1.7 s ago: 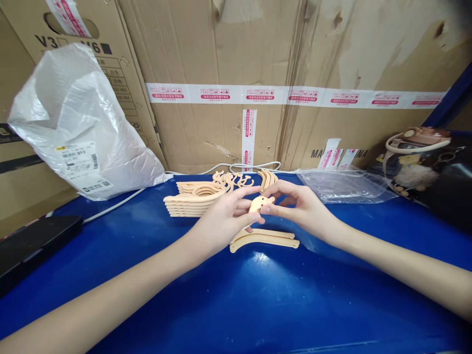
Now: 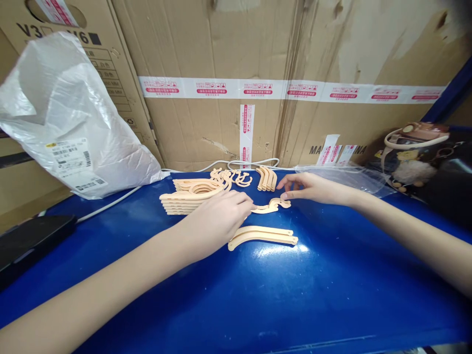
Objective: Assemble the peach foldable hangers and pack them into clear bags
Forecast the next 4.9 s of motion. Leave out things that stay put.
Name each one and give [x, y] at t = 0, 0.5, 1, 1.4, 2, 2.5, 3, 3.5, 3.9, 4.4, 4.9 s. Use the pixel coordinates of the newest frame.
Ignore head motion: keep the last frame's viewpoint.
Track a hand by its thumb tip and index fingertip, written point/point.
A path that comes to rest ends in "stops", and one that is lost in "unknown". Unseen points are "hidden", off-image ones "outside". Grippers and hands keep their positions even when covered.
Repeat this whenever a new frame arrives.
peach hanger hook: [239, 209] [240, 208] [240, 208] [251, 198] [269, 192] [267, 196] [267, 197] [270, 191] [272, 195] [266, 192] [269, 192]
peach curved hanger arm: [263, 237] [263, 237] [263, 237] [263, 237] [263, 237] [263, 236] [272, 246] [279, 229] [229, 231] [243, 223] [242, 221]
left hand: [248, 214]/[254, 212] [237, 221]/[236, 223] [239, 222]/[242, 222] [253, 228]/[259, 222] [245, 216]/[238, 235] [248, 241]/[235, 244] [255, 248]/[240, 251] [253, 209]/[244, 215] [248, 195]/[250, 213] [257, 224]/[248, 228] [254, 219]/[255, 223]
right hand: [279, 198]/[277, 192] [270, 202]/[268, 200] [277, 201]/[283, 213] [272, 207]/[258, 195] [274, 197]/[278, 204] [265, 207]/[271, 212] [264, 212]/[271, 215] [267, 205]/[270, 209] [265, 210]/[264, 206] [262, 202]/[256, 197] [265, 201]/[260, 192]

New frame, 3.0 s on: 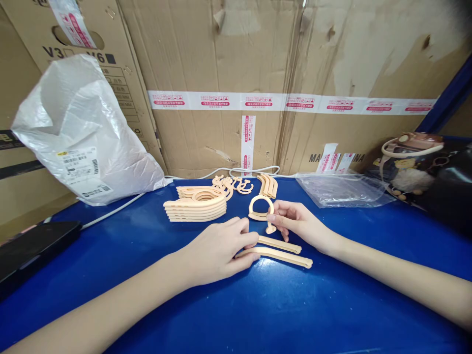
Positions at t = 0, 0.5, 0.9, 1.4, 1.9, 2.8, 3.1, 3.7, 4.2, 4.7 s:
peach curved hanger arm: [274, 254] [281, 237] [232, 238] [245, 230] [245, 228] [233, 231] [236, 230] [232, 230] stops
left hand: [257, 255]/[242, 258] [255, 216]/[247, 222] [250, 202]/[252, 221] [259, 231]/[250, 235] [256, 226]/[257, 230] [250, 230]/[249, 241] [252, 230]/[255, 236] [250, 235]/[252, 236] [235, 237]/[251, 238] [238, 241]/[258, 234]
right hand: [266, 219]/[272, 222] [269, 212]/[271, 216] [267, 217]/[266, 213] [264, 209]/[258, 204] [267, 209]/[261, 199] [268, 206]/[267, 198] [269, 207]/[265, 197] [269, 210]/[269, 202] [271, 213]/[272, 204] [271, 213]/[274, 204]

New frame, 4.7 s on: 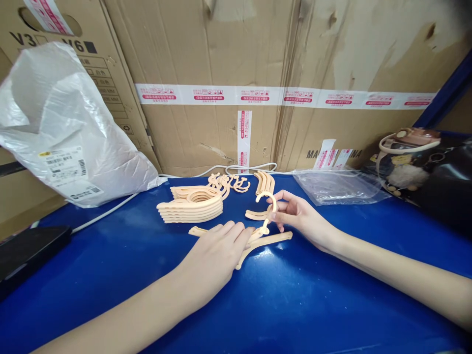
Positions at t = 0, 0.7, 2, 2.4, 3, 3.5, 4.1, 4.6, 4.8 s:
peach hanger hook: [273, 204] [270, 204] [273, 205] [275, 204] [277, 204] [275, 206] [264, 209] [249, 206] [246, 201]
peach curved hanger arm: [229, 235] [228, 236] [231, 234] [231, 235] [230, 235] [230, 235] [238, 243] [229, 250] [228, 244]
peach curved hanger arm: [263, 241] [263, 241] [263, 241] [263, 241] [263, 241] [263, 241] [263, 241] [254, 250] [264, 238]
left hand: [234, 244]/[255, 236] [247, 237]/[250, 235] [247, 241]/[254, 233] [246, 241]/[254, 234] [247, 242]/[254, 233] [247, 242]/[255, 232] [254, 240]/[252, 244] [249, 234]/[250, 233] [246, 221]/[246, 238]
right hand: [267, 216]/[271, 205] [262, 223]/[270, 211] [269, 217]/[264, 199] [270, 214]/[266, 196] [270, 212]/[267, 190] [269, 216]/[263, 193] [259, 231]/[256, 208] [267, 244]/[256, 253] [268, 227]/[255, 225]

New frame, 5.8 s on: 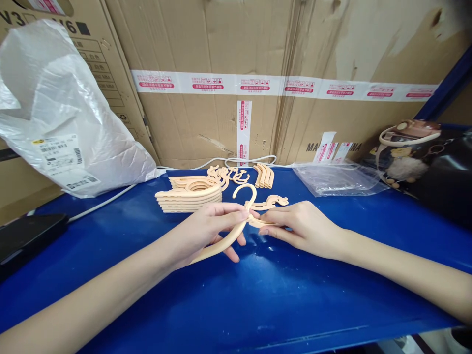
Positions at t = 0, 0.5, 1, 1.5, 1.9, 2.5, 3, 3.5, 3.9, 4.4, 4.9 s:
peach hanger hook: [251, 195] [251, 195] [252, 197] [255, 200] [264, 205] [257, 203] [265, 202] [279, 195] [282, 197] [272, 205] [270, 209]
peach curved hanger arm: [221, 245] [223, 246] [228, 244] [230, 243] [212, 243] [214, 237] [259, 247] [279, 236] [285, 230] [283, 242] [279, 245]
peach curved hanger arm: [265, 225] [265, 231] [264, 233] [265, 234] [279, 230] [265, 202] [272, 198] [282, 188] [285, 191] [279, 200] [270, 201]
peach notched hanger extension: [270, 201] [270, 201] [270, 201] [270, 201] [270, 201] [270, 201] [270, 201] [270, 201] [271, 199] [229, 225] [231, 225]
peach notched hanger extension: [270, 204] [270, 204] [270, 204] [270, 204] [270, 204] [270, 204] [270, 204] [270, 204] [271, 202] [228, 228] [231, 230]
left hand: [253, 215]/[256, 225] [254, 219]/[259, 224] [256, 220]/[255, 240] [256, 223]/[257, 238] [255, 235]/[248, 239] [257, 232]/[242, 243] [264, 254]/[254, 253] [263, 246]/[264, 243] [282, 257]/[275, 205] [200, 293]/[221, 239] [232, 228]/[232, 227]
right hand: [262, 233]/[265, 234] [260, 235]/[270, 243] [260, 234]/[274, 248] [259, 236]/[273, 248] [264, 235]/[263, 231] [272, 214]/[267, 216] [271, 210]/[273, 214] [284, 194]/[285, 191] [284, 194]/[281, 187] [276, 201]/[270, 200] [278, 243]/[272, 232]

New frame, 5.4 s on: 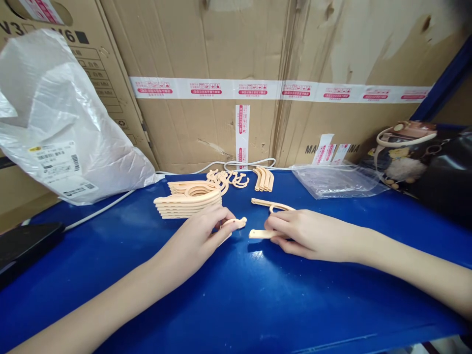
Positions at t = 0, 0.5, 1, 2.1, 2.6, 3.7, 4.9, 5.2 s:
peach hanger hook: [274, 208] [274, 205] [271, 201] [271, 204] [271, 210] [264, 212] [264, 216] [267, 218]
peach curved hanger arm: [270, 234] [267, 231] [266, 228] [266, 231] [266, 234] [267, 235] [279, 255] [274, 244]
peach curved hanger arm: [277, 205] [277, 200] [274, 195] [272, 198] [271, 204] [265, 205] stops
peach notched hanger extension: [232, 224] [231, 217] [240, 221] [241, 235] [238, 241] [233, 244] hidden hidden
left hand: [242, 223]/[233, 234] [238, 218]/[233, 231] [245, 222]/[237, 239] [244, 236]/[235, 240] [248, 237]/[237, 241] [243, 244]/[244, 244] [255, 275]/[263, 261] [247, 255]/[261, 239]
right hand: [274, 239]/[278, 243] [271, 234]/[266, 231] [264, 234]/[260, 229] [262, 237]/[266, 236] [262, 241]/[265, 244] [269, 228]/[265, 221] [273, 215]/[268, 220] [274, 215]/[271, 221]

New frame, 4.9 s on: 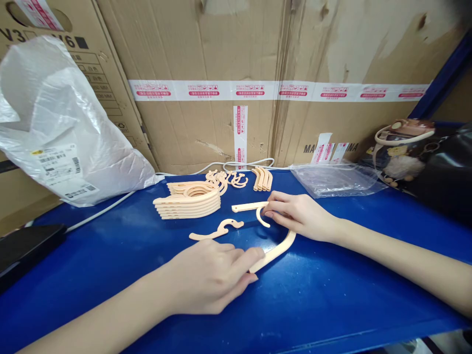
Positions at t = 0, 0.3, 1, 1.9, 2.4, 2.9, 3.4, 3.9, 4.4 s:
peach hanger hook: [261, 215] [264, 217] [262, 212] [262, 208] [261, 200] [262, 198] [259, 202] [253, 222] [264, 248]
peach curved hanger arm: [275, 253] [271, 242] [272, 247] [270, 243] [267, 249] [263, 246] [260, 249] [264, 256] [278, 286]
peach curved hanger arm: [262, 206] [263, 206] [263, 203] [265, 198] [268, 194] [270, 194] [267, 199] [259, 217] [277, 245]
peach notched hanger extension: hidden hidden [236, 214] [247, 215] [255, 225] [257, 226] hidden hidden hidden
left hand: [251, 273]/[259, 259] [243, 253]/[257, 237] [239, 250]/[250, 258] [233, 243]/[253, 246] [252, 262]/[260, 250] [245, 257]/[261, 251] [237, 256]/[268, 252] [245, 257]/[269, 251] [251, 280]/[275, 284]
right hand: [269, 214]/[265, 219] [270, 214]/[268, 220] [269, 210]/[268, 217] [271, 206]/[272, 214] [269, 204]/[268, 211] [271, 203]/[267, 207] [270, 211]/[264, 209] [268, 226]/[264, 220] [256, 216]/[250, 215]

